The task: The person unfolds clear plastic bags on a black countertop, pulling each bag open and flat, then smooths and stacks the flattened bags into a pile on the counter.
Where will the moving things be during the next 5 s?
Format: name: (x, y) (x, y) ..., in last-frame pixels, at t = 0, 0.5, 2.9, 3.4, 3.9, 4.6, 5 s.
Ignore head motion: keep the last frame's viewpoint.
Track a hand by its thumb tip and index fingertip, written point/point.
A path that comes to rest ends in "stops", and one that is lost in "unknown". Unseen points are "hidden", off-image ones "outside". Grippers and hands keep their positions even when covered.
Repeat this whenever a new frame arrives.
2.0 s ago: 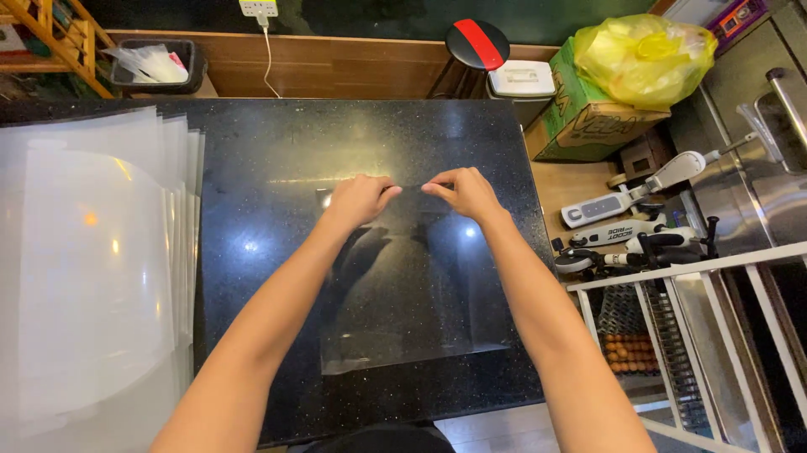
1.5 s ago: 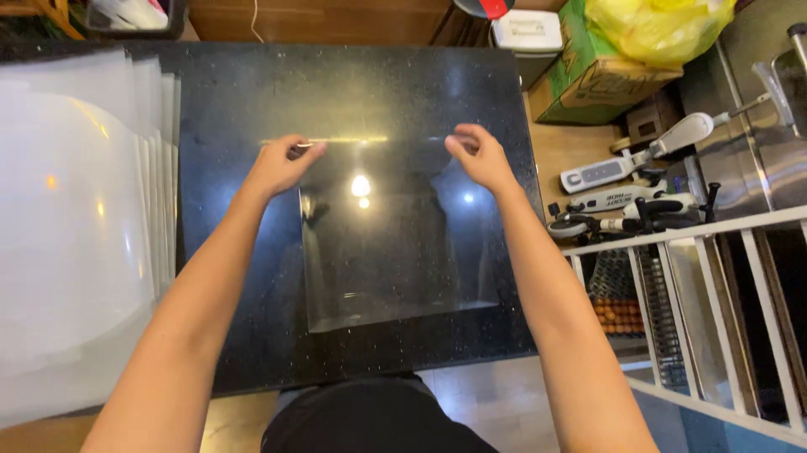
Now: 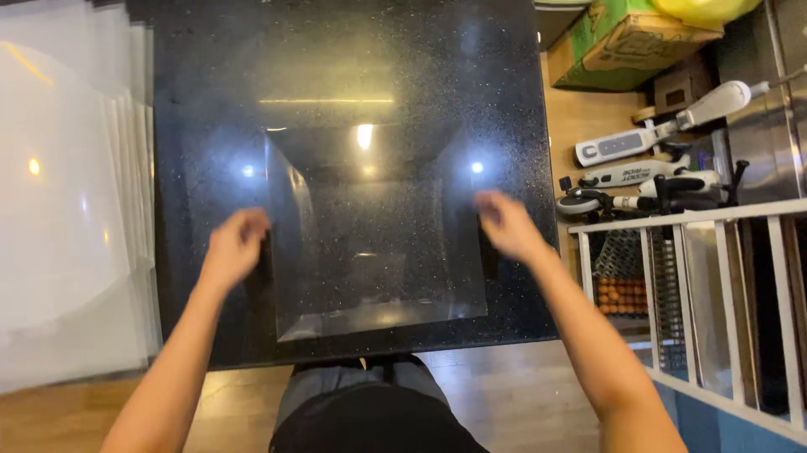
clear plastic box: (373, 229) (380, 209) hidden hidden hidden hidden hidden
frosted plastic box sheet with flaps: (61, 182) (61, 182) (61, 182) (61, 182) (61, 182) (61, 182) outside
left hand: (260, 232)/(265, 213) (316, 313)/(293, 268) unknown
right hand: (481, 218)/(475, 199) (465, 298)/(462, 262) unknown

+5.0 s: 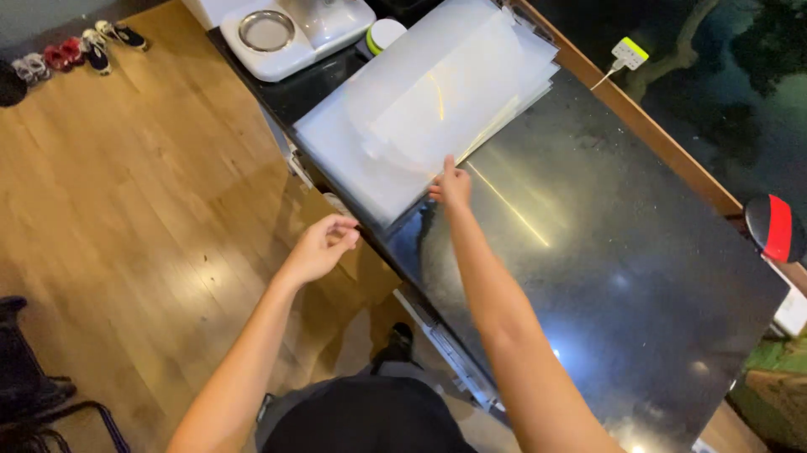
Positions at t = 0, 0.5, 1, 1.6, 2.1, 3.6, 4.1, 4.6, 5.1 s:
frosted plastic box sheet with flaps: (441, 101) (447, 69) (562, 193) (795, 326) (778, 349) (726, 317) (736, 317) (771, 330) outside
left hand: (354, 235)/(355, 225) (324, 230)/(324, 222) (460, 263)/(470, 199) (587, 293)/(601, 258) (627, 269)/(630, 254) (658, 272)/(637, 228) (634, 237)/(639, 200) (601, 287)/(568, 273) (616, 289)/(626, 288)
right hand: (449, 155)/(439, 173) (437, 148)/(445, 165) (577, 292)/(568, 299) (649, 378)/(635, 384) (606, 377)/(591, 375) (692, 308)/(724, 309) (730, 304)/(769, 291) (707, 384)/(709, 390) outside

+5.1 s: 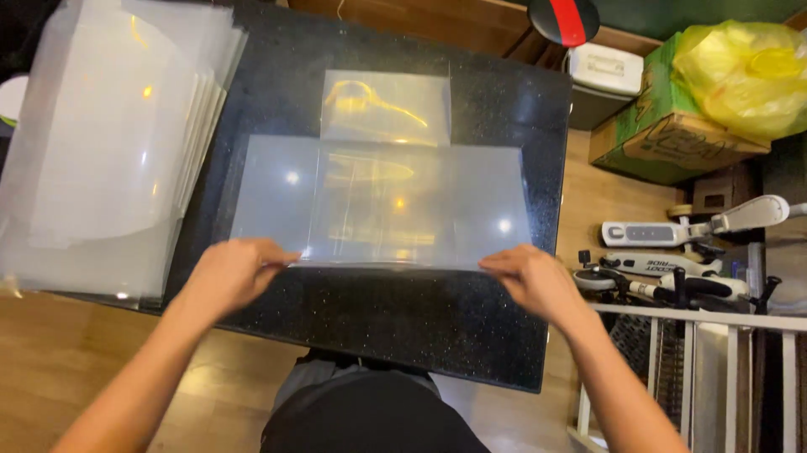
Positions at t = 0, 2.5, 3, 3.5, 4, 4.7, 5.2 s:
frosted plastic box sheet with flaps: (382, 201) (355, 224) (375, 210) (385, 204) (401, 206) (403, 217) (411, 207)
left hand: (283, 270)/(296, 257) (352, 322)/(331, 277) (324, 325)/(306, 295) (290, 253)/(252, 246) (306, 235)/(247, 223) (353, 245)/(335, 233) (402, 198)/(355, 144)

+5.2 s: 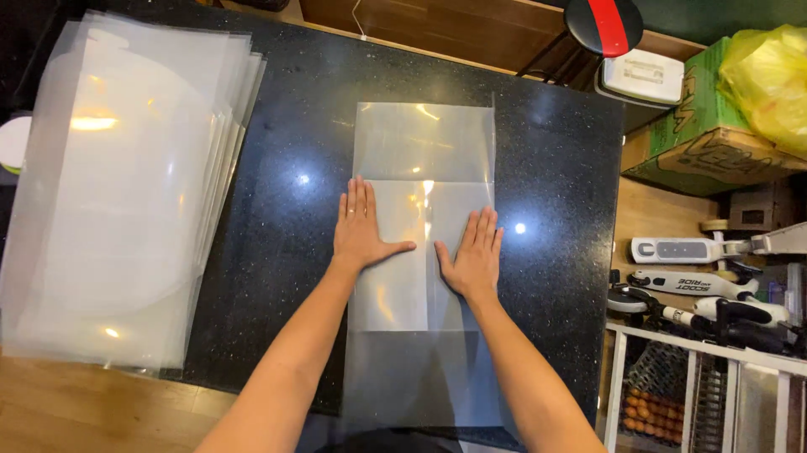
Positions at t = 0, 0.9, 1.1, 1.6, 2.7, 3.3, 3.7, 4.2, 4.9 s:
frosted plastic box sheet with flaps: (422, 258) (418, 264) (413, 268) (403, 241) (442, 262) (454, 263) (452, 269) (470, 261) (474, 264)
left hand: (414, 249)/(364, 183) (392, 289)/(355, 230) (377, 342)/(332, 263) (279, 284)/(286, 287) (470, 398)/(470, 386) (573, 337)/(550, 331) (564, 332)/(543, 327) (577, 332)/(567, 321) (583, 334)/(570, 326)
right hand: (438, 243)/(480, 212) (461, 245)/(500, 216) (466, 309)/(504, 252) (526, 290)/(521, 289) (580, 331)/(596, 324) (575, 314)/(558, 318) (569, 316)/(549, 314) (592, 317)/(568, 311) (584, 318)/(565, 313)

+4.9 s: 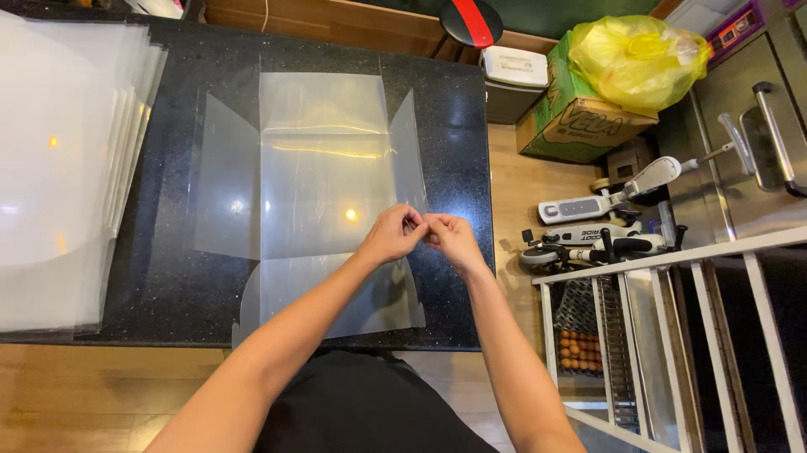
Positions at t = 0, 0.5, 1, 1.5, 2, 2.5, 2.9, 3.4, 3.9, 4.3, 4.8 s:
frosted plastic box sheet with flaps: (328, 199) (325, 206) (332, 208) (331, 215) (330, 210) (328, 216) (327, 218) (328, 222) (330, 211) (332, 210) (337, 214)
thin clear protective film: hidden hidden hidden hidden hidden (409, 206) (397, 201) (400, 197) (392, 183) (390, 188) (389, 189)
left hand: (425, 226)/(417, 225) (405, 234)/(400, 231) (418, 237)/(411, 231) (409, 243)/(417, 241) (398, 251)/(404, 242) (384, 240)/(378, 234) (381, 256)/(381, 194) (400, 224)/(410, 186) (393, 215)/(390, 205) (390, 216)/(386, 204) (386, 229)/(379, 221)
right hand: (430, 218)/(419, 221) (429, 219)/(439, 228) (423, 229)/(436, 240) (416, 239)/(435, 234) (426, 230)/(433, 229) (443, 228)/(451, 217) (432, 235)/(439, 220) (409, 233)/(422, 226) (412, 148)/(406, 156) (407, 149)/(408, 147) (423, 151)/(410, 157)

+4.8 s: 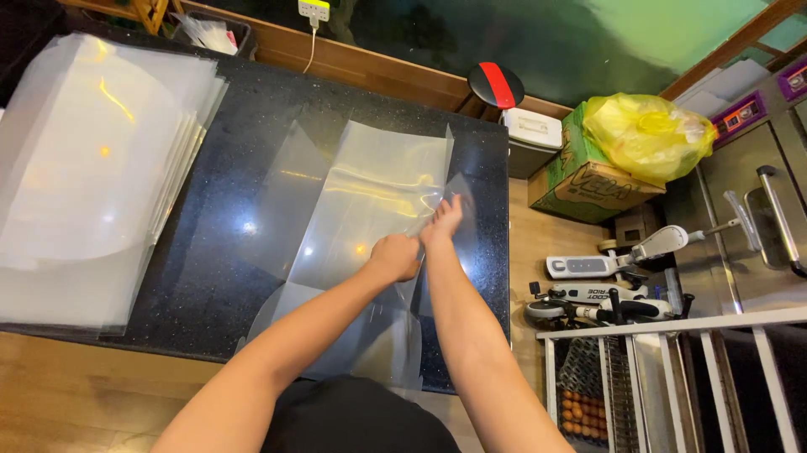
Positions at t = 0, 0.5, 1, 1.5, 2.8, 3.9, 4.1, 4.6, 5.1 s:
frosted plastic box sheet with flaps: (366, 242) (363, 241) (365, 244) (366, 244) (358, 255) (346, 255) (349, 253) (348, 259) (355, 255)
thin clear protective film: (422, 226) (428, 229) (425, 238) (422, 257) (384, 275) (368, 278) (365, 276) (377, 274) (380, 283)
left hand: (414, 264)/(407, 255) (425, 258)/(411, 232) (416, 258)/(411, 260) (413, 292)/(405, 295) (358, 301)/(348, 300) (341, 298)/(330, 299) (341, 299)/(328, 297) (358, 250)/(346, 234) (444, 221)/(441, 212)
right hand: (456, 195)/(441, 198) (464, 201)/(440, 198) (432, 205)/(434, 203) (450, 194)/(450, 190) (474, 199)/(478, 192) (479, 213)/(479, 212) (476, 208)/(480, 206) (461, 209)/(463, 208) (439, 218)/(428, 199)

